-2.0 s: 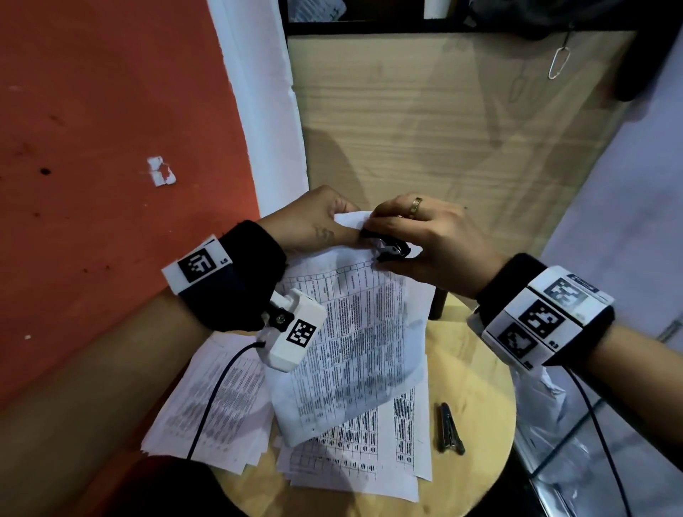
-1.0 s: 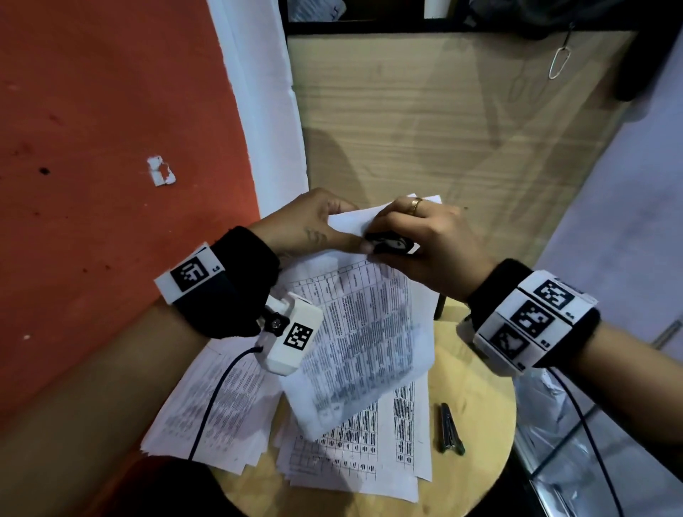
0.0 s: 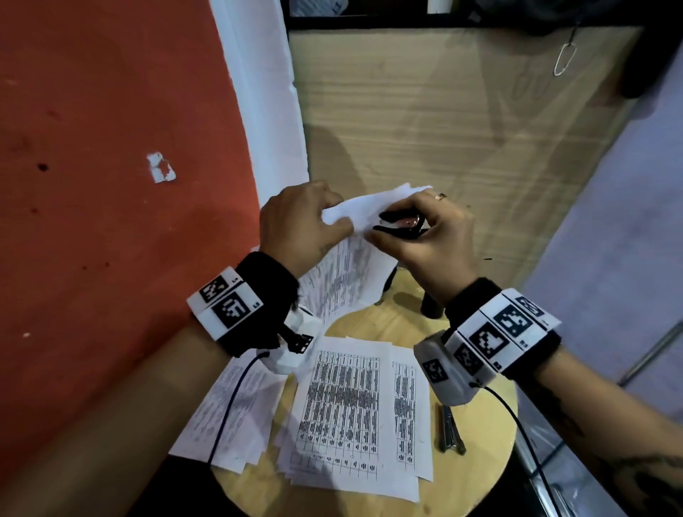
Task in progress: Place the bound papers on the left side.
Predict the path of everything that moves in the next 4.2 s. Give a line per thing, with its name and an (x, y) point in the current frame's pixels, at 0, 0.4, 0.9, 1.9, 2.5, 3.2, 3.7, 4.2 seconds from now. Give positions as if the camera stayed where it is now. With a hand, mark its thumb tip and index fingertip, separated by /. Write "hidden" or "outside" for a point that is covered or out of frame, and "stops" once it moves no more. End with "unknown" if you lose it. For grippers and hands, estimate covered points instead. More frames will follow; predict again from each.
black staple remover: (402, 224) (413, 260) (391, 274) (396, 372) (386, 416) (385, 418) (396, 408) (407, 299)
set of printed sheets: (344, 272) (333, 288) (335, 294) (228, 336) (236, 390) (225, 397) stops
set of printed sheets: (357, 416) (357, 416) (357, 416) (357, 416) (357, 416) (355, 408) (357, 401) (355, 340)
left hand: (354, 215)/(345, 217) (345, 228)/(322, 225) (342, 235)/(295, 248) (200, 327)/(192, 315) (224, 351)/(208, 333) (320, 365)/(300, 362) (324, 389)/(307, 372) (313, 357)/(312, 348)
right hand: (367, 230)/(385, 217) (378, 278)/(394, 255) (380, 304)/(368, 274) (389, 357)/(392, 362) (382, 405)/(385, 415) (381, 406)/(387, 413) (384, 403)/(389, 406) (392, 313)/(392, 293)

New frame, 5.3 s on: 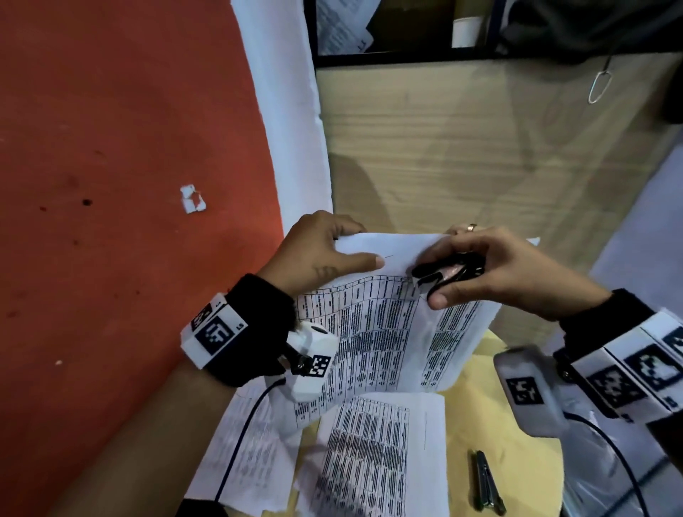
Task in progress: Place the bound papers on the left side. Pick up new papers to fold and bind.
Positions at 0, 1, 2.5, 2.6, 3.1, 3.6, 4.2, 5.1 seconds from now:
black staple remover: (448, 271) (399, 258) (401, 257) (401, 257) (423, 244) (428, 266) (442, 262) (450, 251)
set of printed sheets: (379, 325) (365, 334) (354, 364) (357, 364) (382, 347) (367, 311) (365, 332) (365, 338)
left hand: (386, 261)/(373, 263) (392, 250)/(357, 256) (381, 258)/(378, 249) (381, 258)/(380, 249) (383, 250)/(388, 245) (382, 243)/(365, 257) (381, 256)/(369, 252) (392, 247)/(386, 239)
right hand: (432, 302)/(414, 268) (388, 269)/(380, 238) (383, 254)/(388, 241) (384, 254)/(389, 240) (385, 259)/(398, 231) (399, 272)/(412, 255) (427, 302)/(420, 261) (418, 272)/(427, 235)

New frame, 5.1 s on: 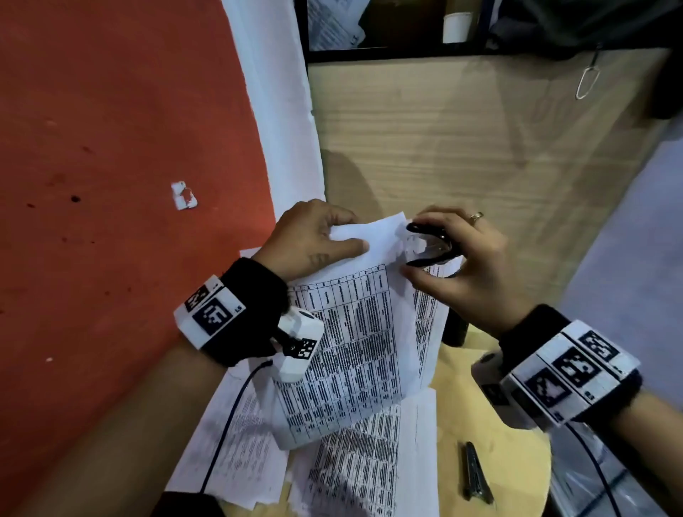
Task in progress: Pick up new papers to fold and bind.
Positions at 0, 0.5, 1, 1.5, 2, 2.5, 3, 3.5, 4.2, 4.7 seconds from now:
black staple remover: (432, 245) (397, 255) (398, 257) (397, 252) (392, 256) (407, 246) (411, 247) (423, 308) (369, 319) (404, 302)
set of printed sheets: (347, 330) (349, 349) (347, 364) (339, 363) (326, 375) (346, 385) (363, 379) (330, 354) hidden hidden
left hand: (376, 241)/(371, 234) (394, 244)/(381, 248) (397, 245)/(385, 250) (391, 246)/(388, 245) (379, 249)/(376, 251) (379, 250)/(381, 251) (370, 242)/(368, 246) (355, 247)/(335, 251) (315, 254)/(255, 272) (285, 339)/(276, 326)
right hand: (401, 265)/(410, 229) (380, 264)/(383, 229) (380, 262)/(385, 234) (374, 260)/(386, 230) (373, 258)/(381, 239) (374, 259)/(384, 231) (374, 255)/(389, 219) (388, 317)/(407, 305) (354, 344)/(347, 314) (406, 321)/(387, 293)

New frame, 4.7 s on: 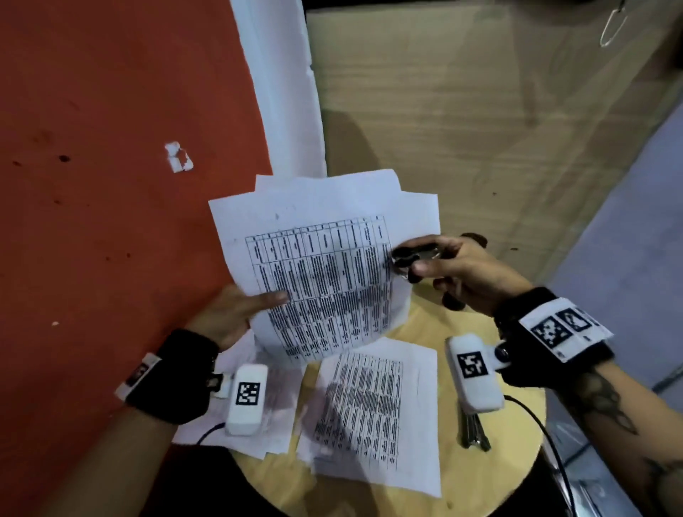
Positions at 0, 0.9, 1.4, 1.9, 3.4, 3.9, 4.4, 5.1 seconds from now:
black staple remover: (416, 259) (411, 420) (413, 420) (411, 420) (429, 303) (441, 264) (488, 249) (515, 212)
set of printed sheets: (322, 272) (252, 368) (246, 392) stops
set of printed sheets: (368, 410) (368, 410) (368, 410) (381, 407) (361, 322) (359, 291) (397, 284) (383, 294)
left hand: (293, 298)/(282, 288) (224, 364)/(206, 359) (327, 355)/(311, 342) (359, 384)/(340, 361) (322, 320)/(319, 300) (315, 285)/(303, 260) (390, 240)/(384, 180) (383, 223)/(381, 221)
right hand: (420, 276)/(397, 251) (399, 403)/(406, 425) (406, 405)/(406, 417) (404, 404)/(407, 416) (421, 299)/(423, 294) (453, 274)/(426, 252) (519, 279)/(464, 235) (490, 202)/(514, 188)

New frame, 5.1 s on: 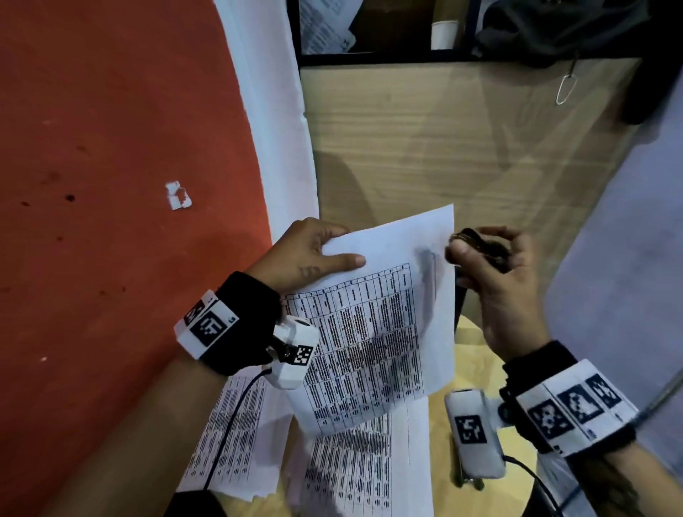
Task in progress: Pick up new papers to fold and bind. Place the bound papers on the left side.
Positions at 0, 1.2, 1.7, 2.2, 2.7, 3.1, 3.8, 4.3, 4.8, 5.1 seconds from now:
black staple remover: (482, 250) (382, 263) (379, 267) (382, 264) (397, 253) (394, 260) (392, 284) (396, 278) (388, 274) (384, 275)
set of printed sheets: (368, 325) (357, 337) (348, 339) (349, 337) (358, 345) (357, 328) (319, 342) (334, 344) (349, 360) (355, 365)
left hand: (368, 259)/(366, 258) (377, 259)/(358, 267) (372, 258)/(336, 266) (364, 264)/(359, 267) (363, 256)/(373, 255) (383, 253)/(360, 264) (342, 272)/(338, 275) (372, 267)/(361, 259) (380, 266)/(360, 276) (385, 261)/(370, 266)
right hand: (460, 243)/(481, 230) (365, 278)/(364, 235) (367, 273)/(357, 240) (364, 271)/(360, 247) (364, 272)/(370, 235) (367, 267)/(374, 243) (384, 311)/(371, 272) (377, 311)/(373, 269) (381, 279)/(373, 247) (375, 277)/(367, 247)

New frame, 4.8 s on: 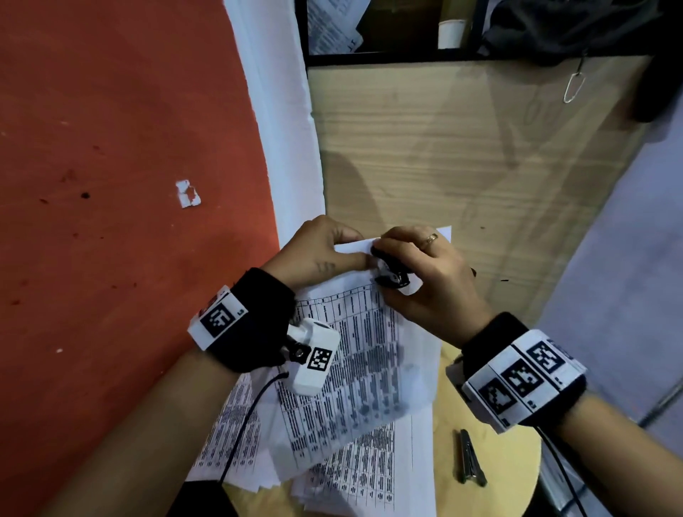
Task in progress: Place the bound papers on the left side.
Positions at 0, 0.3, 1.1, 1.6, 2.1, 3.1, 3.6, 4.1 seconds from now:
black staple remover: (392, 270) (387, 270) (387, 271) (389, 269) (393, 266) (396, 259) (431, 268) (392, 289)
left hand: (383, 261)/(364, 271) (388, 257)/(374, 262) (381, 261)/(368, 268) (373, 269)/(373, 265) (376, 269)/(372, 266) (374, 259)/(374, 259) (355, 256)/(358, 263) (367, 253)/(362, 262)
right hand: (385, 275)/(377, 242) (379, 272)/(371, 243) (383, 275)/(371, 249) (377, 272)/(372, 254) (381, 277)/(371, 257) (374, 279)/(375, 245) (398, 255)/(412, 246) (366, 260)/(374, 267)

